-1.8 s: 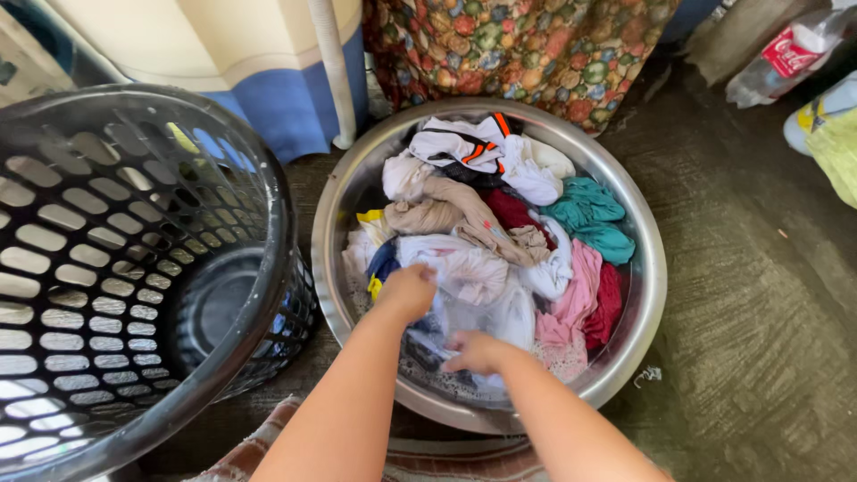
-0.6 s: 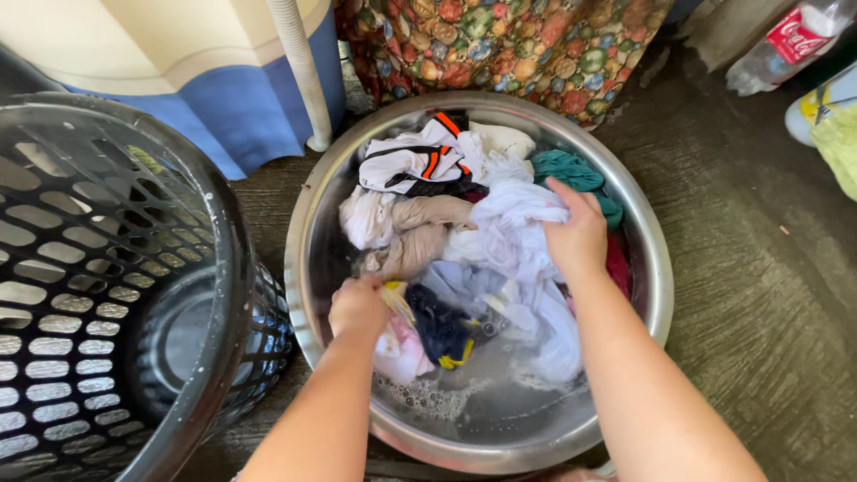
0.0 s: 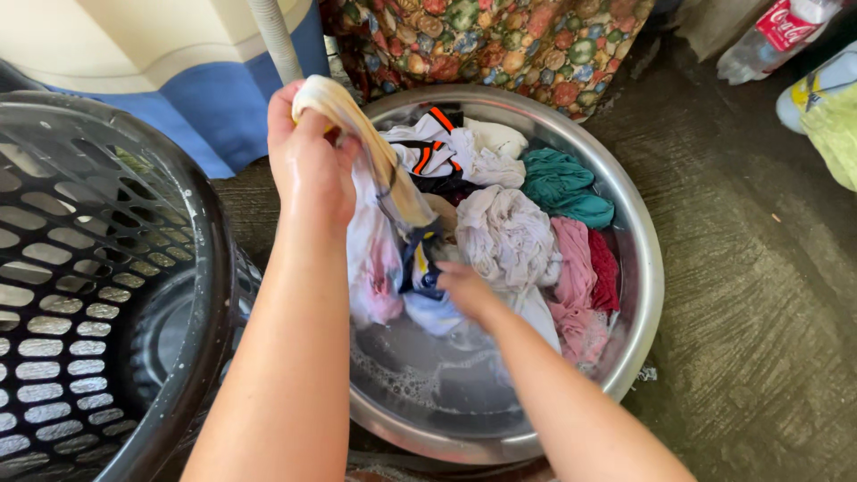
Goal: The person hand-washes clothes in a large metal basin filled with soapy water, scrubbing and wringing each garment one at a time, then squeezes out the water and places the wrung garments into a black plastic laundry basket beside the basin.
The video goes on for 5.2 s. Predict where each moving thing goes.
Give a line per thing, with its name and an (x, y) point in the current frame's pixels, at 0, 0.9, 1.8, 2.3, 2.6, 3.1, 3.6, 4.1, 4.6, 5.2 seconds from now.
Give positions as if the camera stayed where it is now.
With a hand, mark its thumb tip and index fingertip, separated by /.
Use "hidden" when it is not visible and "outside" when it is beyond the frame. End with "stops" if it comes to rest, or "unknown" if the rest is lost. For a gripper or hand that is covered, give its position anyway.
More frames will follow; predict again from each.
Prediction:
small dark red cloth: (603, 272) (603, 272) (588, 312) (582, 330) (557, 352) (487, 383) (486, 376) (462, 369) (429, 317) (386, 310)
white garment with dark label: (533, 316) (533, 316) (500, 250) (502, 272) (503, 287) stops
pale blue garment with navy and yellow trim: (402, 221) (436, 312) (451, 335) (468, 268) (457, 276) (438, 239) stops
dusty pink garment: (576, 288) (576, 288) (576, 288) (543, 266) (542, 271) (542, 271) (540, 196) (534, 224) stops
white garment with pink print: (374, 274) (353, 270) (349, 239) stops
left hand: (328, 110)/(316, 91) (396, 273)/(396, 275) (444, 383)/(423, 333) (454, 158)/(454, 153) (473, 216)/(423, 177) (458, 334)/(428, 288) (431, 184)/(431, 187) (453, 337)/(456, 334) (387, 285)/(403, 293) (382, 274)/(409, 268)
right hand: (440, 288)/(439, 266) (479, 363)/(468, 377) (538, 197)/(531, 191) (569, 310)/(577, 296) (549, 351)/(579, 316) (491, 342)/(506, 318) (567, 163)/(538, 155) (459, 354)/(459, 337) (449, 330)/(455, 329) (367, 327)/(383, 326)

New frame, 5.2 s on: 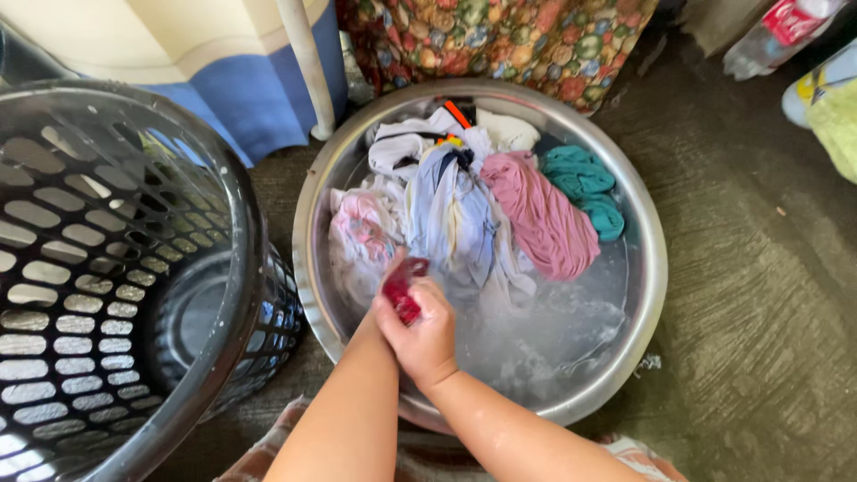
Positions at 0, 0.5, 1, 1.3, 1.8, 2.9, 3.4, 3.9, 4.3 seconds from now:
small dark red cloth: (404, 289) (433, 291) (433, 327) (436, 296) (423, 284) (449, 326) (467, 262) (449, 301) (485, 282)
left hand: (396, 261)/(422, 256) (422, 257)/(431, 264) (402, 276)/(421, 283) (403, 267)/(433, 274) (433, 228)/(439, 246) (443, 276)/(428, 273) (462, 180)/(464, 169) (444, 265)/(468, 269) (496, 267)/(501, 279)
right hand: (385, 307)/(400, 306) (441, 277)/(446, 285) (442, 351)/(453, 345) (429, 299)/(451, 282) (434, 272)/(446, 277) (563, 305)/(546, 302) (478, 328)/(468, 300) (427, 301)/(438, 296) (482, 266)/(490, 268)

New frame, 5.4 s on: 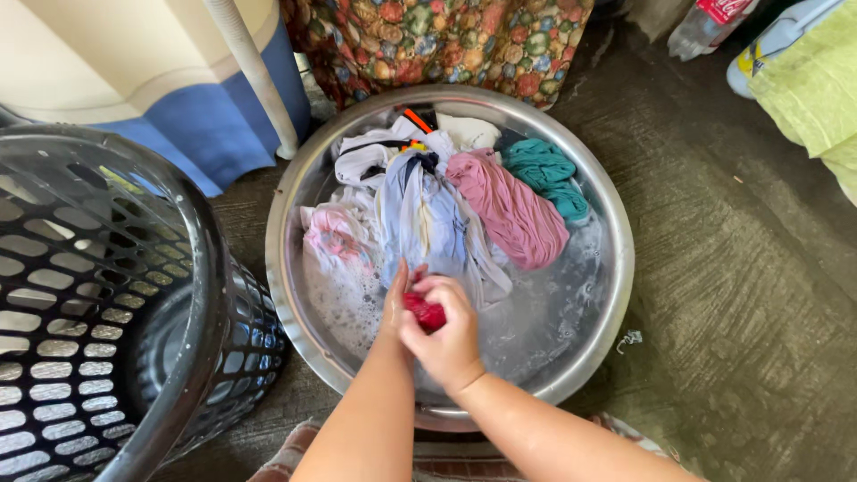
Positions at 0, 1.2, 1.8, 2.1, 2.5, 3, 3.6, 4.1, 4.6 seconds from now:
small dark red cloth: (424, 312) (453, 348) (469, 245) (486, 287) (447, 342) (455, 305) (434, 251) (471, 272) (472, 254)
left hand: (397, 259)/(422, 266) (422, 313)/(422, 323) (452, 227)/(454, 239) (480, 236)/(494, 259) (431, 312)/(424, 312) (406, 272)/(439, 280) (429, 212)/(444, 232) (429, 286)/(415, 268) (488, 205)/(478, 194)
right hand: (412, 325)/(428, 319) (489, 322)/(486, 323) (452, 233)/(466, 245) (492, 237)/(498, 242) (466, 329)/(484, 312) (444, 306)/(458, 302) (434, 240)/(449, 249) (553, 299)/(557, 299) (447, 274)/(451, 235)

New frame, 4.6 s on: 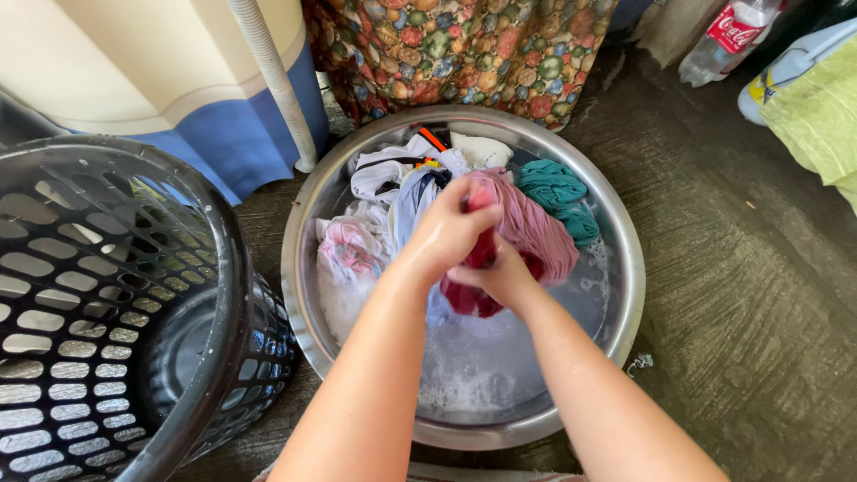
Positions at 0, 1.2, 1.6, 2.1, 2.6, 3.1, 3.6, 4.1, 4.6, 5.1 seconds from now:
small dark red cloth: (478, 261) (423, 318) (483, 252) (510, 209) (453, 252) (499, 211) (440, 222) (152, 185) (254, 317) (254, 317)
pale blue garment with navy and yellow trim: (418, 208) (418, 208) (418, 208) (418, 208) (418, 208) (418, 208) (418, 208) (418, 208) (418, 208) (417, 244)
left hand: (495, 213)/(485, 202) (410, 238)/(441, 266) (481, 247)/(493, 240) (520, 215)/(554, 233) (485, 282)/(467, 288) (507, 211)/(541, 210) (483, 251)/(472, 263) (137, 140)/(179, 141) (399, 215)/(401, 212) (428, 312)/(414, 262)
right hand: (453, 281)/(458, 243) (452, 329)/(411, 316) (526, 202)/(453, 218) (527, 153)/(508, 168) (430, 235)/(438, 227) (529, 139)/(505, 142) (409, 196)/(412, 189) (476, 215)/(473, 212) (453, 322)/(437, 276) (456, 377)/(435, 359)

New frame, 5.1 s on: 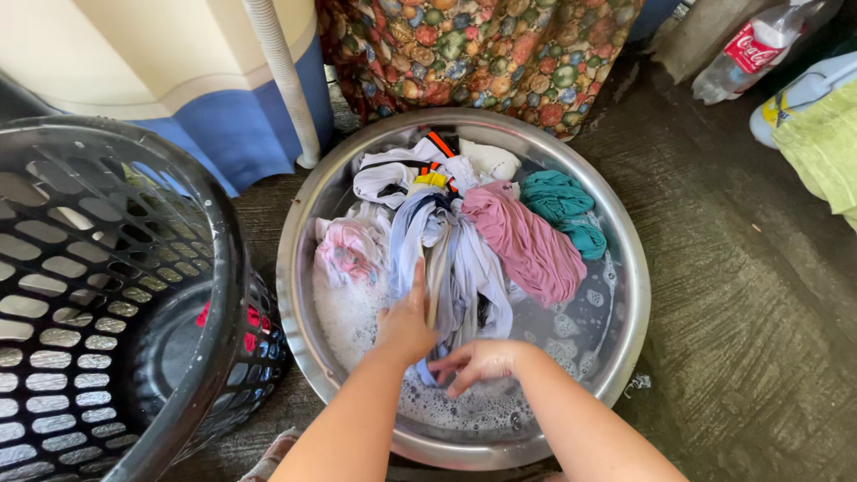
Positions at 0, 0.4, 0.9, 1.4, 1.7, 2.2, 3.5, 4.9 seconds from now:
white garment with dark label: (483, 284) (493, 280) (504, 222) (498, 320) (474, 360) (461, 380) (450, 352) (457, 354)
pale blue garment with navy and yellow trim: (426, 261) (432, 257) (415, 221) (426, 241) stops
left hand: (429, 324)/(418, 272) (418, 270)/(422, 265) (407, 223)/(386, 211) (456, 338)/(446, 327) (450, 330)/(434, 314) (440, 308)/(459, 338) (406, 319)/(398, 329) (435, 320)/(432, 333)
right hand: (455, 394)/(434, 372) (505, 310)/(522, 295) (514, 190)/(499, 188) (518, 268)/(513, 269) (505, 334)/(521, 321) (468, 327)/(470, 328) (513, 329)/(518, 314) (460, 363)/(471, 356)

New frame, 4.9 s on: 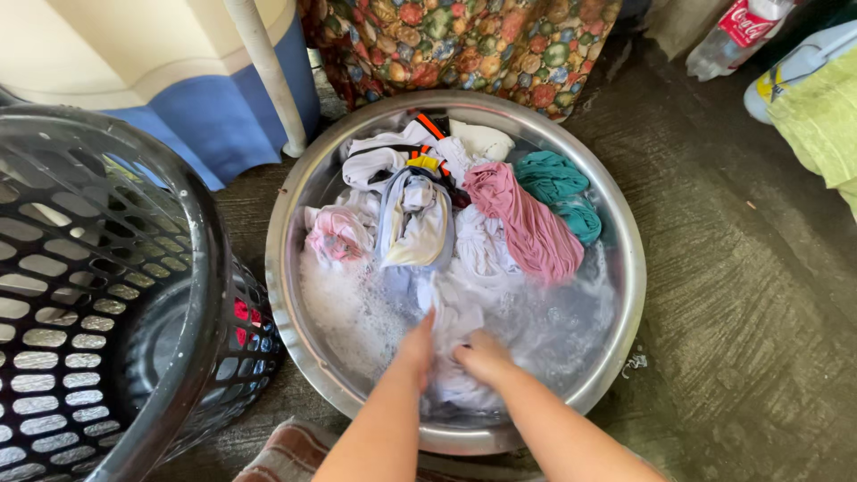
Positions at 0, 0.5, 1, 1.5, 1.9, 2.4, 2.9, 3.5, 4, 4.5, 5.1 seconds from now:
white garment with dark label: (455, 341) (476, 311) (456, 351) (442, 323) (474, 289) (477, 334) (452, 356) (458, 291) (489, 290) (456, 292) (435, 292)
left hand: (433, 308)/(431, 322) (479, 304)/(489, 313) (442, 337)/(418, 317) (418, 290)/(453, 302) (460, 271)/(473, 274) (439, 330)/(416, 311) (413, 315)/(402, 304) (446, 272)/(468, 274) (457, 258)/(468, 278) (432, 325)/(426, 333) (435, 264)/(464, 264)
right hand: (459, 351)/(470, 344) (477, 279)/(491, 276) (451, 352)/(470, 319) (429, 325)/(444, 318) (461, 255)/(467, 260) (549, 285)/(559, 281) (491, 338)/(506, 324) (441, 266)/(459, 267) (516, 251)/(535, 233) (459, 343)/(471, 325) (422, 323)/(436, 308)

